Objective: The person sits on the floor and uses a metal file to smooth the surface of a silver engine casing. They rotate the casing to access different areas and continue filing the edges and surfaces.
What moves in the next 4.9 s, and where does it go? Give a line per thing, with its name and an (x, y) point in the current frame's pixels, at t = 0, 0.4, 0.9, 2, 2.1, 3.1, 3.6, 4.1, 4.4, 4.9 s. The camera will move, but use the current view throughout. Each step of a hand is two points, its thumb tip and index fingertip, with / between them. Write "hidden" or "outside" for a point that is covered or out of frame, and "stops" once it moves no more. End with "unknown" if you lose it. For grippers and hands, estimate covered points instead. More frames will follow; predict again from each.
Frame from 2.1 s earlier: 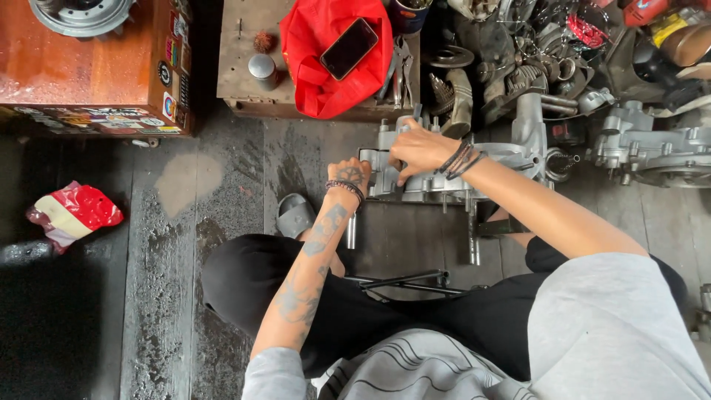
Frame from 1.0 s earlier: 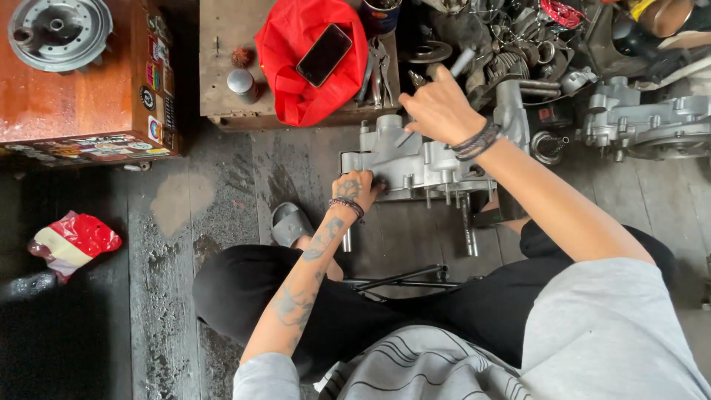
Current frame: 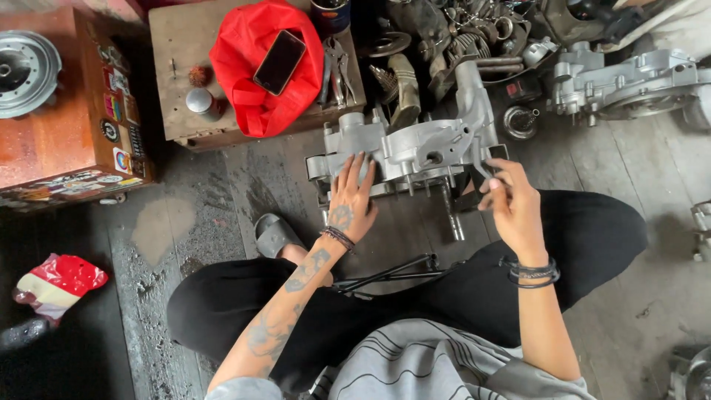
metal file: (495, 181) (496, 180) (493, 177) (501, 192) (500, 191) (484, 181) (482, 170) stops
red fabric bag: (265, 68) (265, 68) (265, 68) (265, 68) (265, 68) (265, 68) (265, 68) (270, 63) (269, 60) (269, 53)
left hand: (370, 204)/(372, 164) (368, 189)/(383, 175) (422, 200)/(420, 138) (415, 200)/(407, 124) (413, 200)/(407, 125) (226, 141)/(232, 149) (289, 127)/(288, 134) (289, 113)/(286, 117) (287, 113)/(284, 121) (286, 94)/(285, 96)
right hand: (496, 180)/(489, 162) (479, 173)/(465, 170) (473, 174)/(458, 172) (493, 184)/(480, 175) (494, 184)/(480, 175) (482, 177)/(476, 172) (485, 162)/(481, 177) stops

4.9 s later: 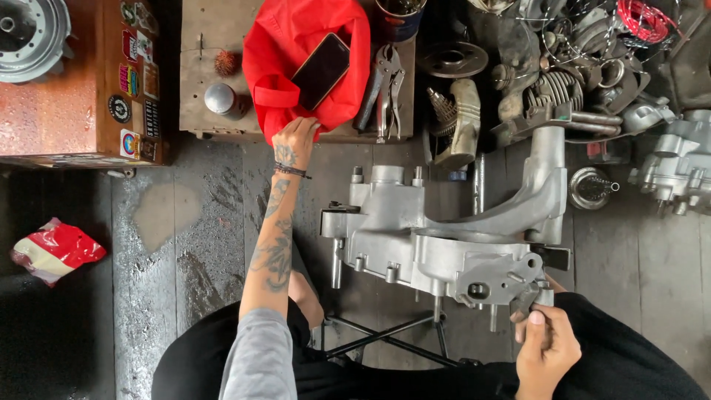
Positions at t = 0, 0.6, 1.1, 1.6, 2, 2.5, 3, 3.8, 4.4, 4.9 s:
metal file: (529, 313) (528, 312) (528, 313) (523, 315) (527, 333) (574, 357) (589, 290) (593, 301) (573, 335) (536, 348)
red fabric bag: (307, 67) (306, 71) (305, 66) (305, 69) (301, 84) stops
left hand: (316, 121)/(315, 122) (303, 117)/(305, 134) (310, 112)/(311, 131) (273, 106)/(319, 127) (250, 206)/(354, 132) (465, 255)/(473, 262) (464, 284)/(439, 289) (473, 252)/(467, 234) (485, 248)/(472, 207) (477, 238)/(472, 206)
right hand: (536, 309)/(526, 312) (537, 308)/(526, 317) (537, 309)/(525, 319) (532, 312)/(519, 312) (526, 326)/(518, 319) (579, 368)/(574, 348) (550, 295)/(559, 287) (578, 306)/(582, 283) (562, 335)/(563, 305) (531, 337)/(542, 311)

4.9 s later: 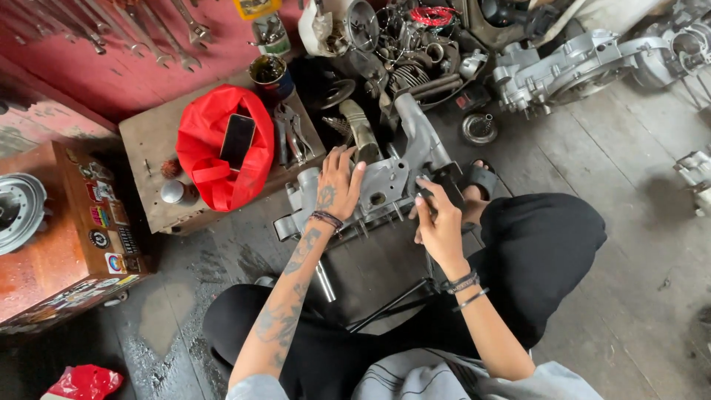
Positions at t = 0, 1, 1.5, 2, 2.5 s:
metal file: (430, 206) (428, 221) (427, 218) (426, 212) (463, 222)
left hand: (361, 163)/(356, 152) (362, 165)/(362, 168) (365, 165)/(360, 166) stops
right hand: (422, 200)/(419, 181) (417, 209)/(411, 201) (416, 203)/(412, 192) (416, 202)/(410, 192) (449, 209)/(435, 193)

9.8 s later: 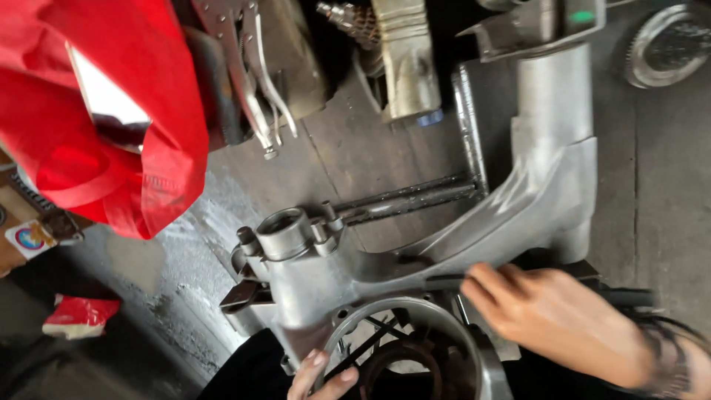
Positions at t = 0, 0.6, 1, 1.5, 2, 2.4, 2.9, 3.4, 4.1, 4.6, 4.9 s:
metal file: (539, 290) (511, 274) (512, 272) (503, 231) (405, 236) (535, 243) hidden outside outside outside outside
left hand: (354, 396)/(355, 373) outside/(379, 390) outside/(377, 389) outside/(372, 376) outside/(367, 378) outside outside outside outside outside outside
right hand: (514, 294)/(486, 295) (483, 282)/(462, 288) (497, 282)/(468, 281) (477, 266)/(425, 257) (405, 278)/(412, 296) (470, 256)/(460, 235) unknown

